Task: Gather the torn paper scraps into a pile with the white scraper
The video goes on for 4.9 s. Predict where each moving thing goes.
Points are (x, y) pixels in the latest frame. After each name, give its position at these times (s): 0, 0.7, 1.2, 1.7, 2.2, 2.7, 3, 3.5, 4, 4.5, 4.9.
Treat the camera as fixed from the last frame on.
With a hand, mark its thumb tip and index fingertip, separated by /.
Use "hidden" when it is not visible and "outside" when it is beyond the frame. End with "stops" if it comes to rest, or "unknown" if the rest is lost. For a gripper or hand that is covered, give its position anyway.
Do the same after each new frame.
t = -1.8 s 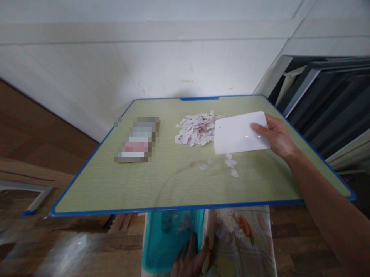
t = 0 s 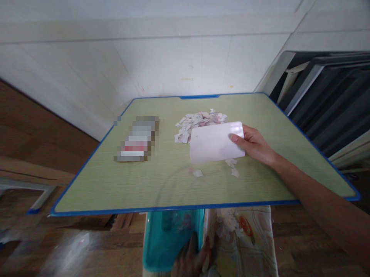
white plastic scraper: (217, 142) (253, 120) (247, 124) (246, 122) (249, 128) (247, 124) (248, 126) (249, 125) (250, 126) (250, 129) (249, 133)
right hand: (231, 137)/(224, 134) (264, 115)/(263, 110) (258, 119)/(256, 116) (259, 118)/(256, 114) (258, 121)/(255, 118) (259, 119)/(256, 115) (257, 120)/(255, 117) (259, 120)/(257, 117) (260, 119)/(258, 116) (259, 122)/(255, 120) (257, 124)/(254, 122)

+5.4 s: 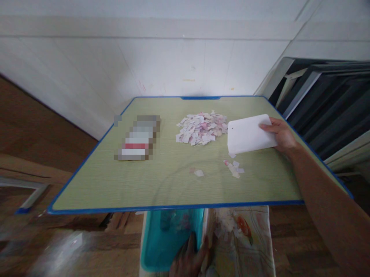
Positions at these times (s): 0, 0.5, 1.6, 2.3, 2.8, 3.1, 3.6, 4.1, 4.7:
white plastic scraper: (251, 134) (244, 126) (244, 126) (249, 125) (246, 130) (241, 136) (243, 131) (247, 136) (236, 136)
left hand: (188, 258)/(205, 238) (187, 258)/(205, 237) (187, 259)/(205, 238) (186, 257)/(205, 239) (189, 261)/(205, 237) (187, 259)/(206, 237) (189, 267)/(205, 238) stops
right hand: (259, 126)/(257, 124) (256, 122)/(253, 118) (256, 121)/(254, 118) (260, 121)/(259, 117) (256, 123)/(255, 122) (250, 129)/(247, 126) (253, 126)/(249, 123) (255, 127)/(253, 126) (247, 130)/(243, 127)

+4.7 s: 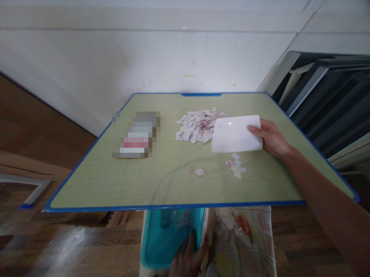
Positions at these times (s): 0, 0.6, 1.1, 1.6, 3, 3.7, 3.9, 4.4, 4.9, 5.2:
white plastic scraper: (238, 134) (238, 139) (248, 123) (248, 125) (242, 129) (247, 123) (249, 123) (248, 127) stops
right hand: (250, 127)/(246, 124) (248, 130)/(242, 127) (260, 118)/(257, 115) (259, 119)/(255, 116) (254, 123)/(250, 120) (260, 118)/(258, 115) (261, 118)/(259, 115) (258, 121)/(256, 119) stops

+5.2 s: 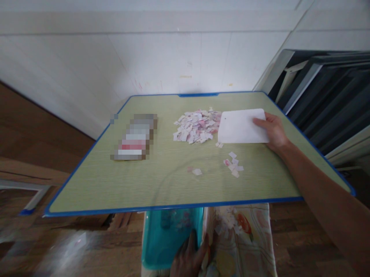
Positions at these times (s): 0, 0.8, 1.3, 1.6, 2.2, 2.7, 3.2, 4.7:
white plastic scraper: (243, 126) (239, 123) (242, 123) (241, 127) (238, 129) (243, 130) (246, 144) (262, 178)
cluster of torn paper scraps: (234, 165) (234, 165) (234, 165) (234, 165) (234, 165) (234, 165) (236, 168) (250, 205)
left hand: (192, 261)/(206, 235) (188, 257)/(206, 235) (190, 257)/(205, 235) (188, 256)/(205, 234) (188, 256)/(206, 234) (189, 255)/(205, 235) stops
right hand: (253, 120)/(251, 118) (251, 119)/(247, 117) (253, 118)/(251, 115) (251, 121)/(248, 119) (249, 123)/(244, 121) (252, 123)/(248, 120) (256, 138)/(249, 137) (276, 172)/(275, 174)

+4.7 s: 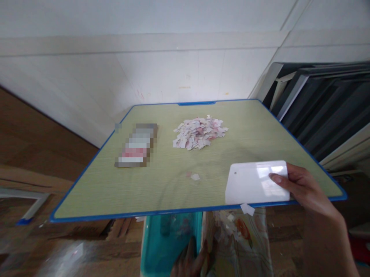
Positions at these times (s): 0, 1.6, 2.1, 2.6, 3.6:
white plastic scraper: (258, 182) (209, 166) (187, 175) (174, 186) (169, 189)
small clump of torn paper scraps: (195, 177) (195, 178) (179, 193) (174, 209) hidden
right hand: (270, 177)/(270, 178) (220, 168)/(220, 175) (200, 174)/(203, 181) (189, 181)/(190, 183) (185, 184)/(188, 186)

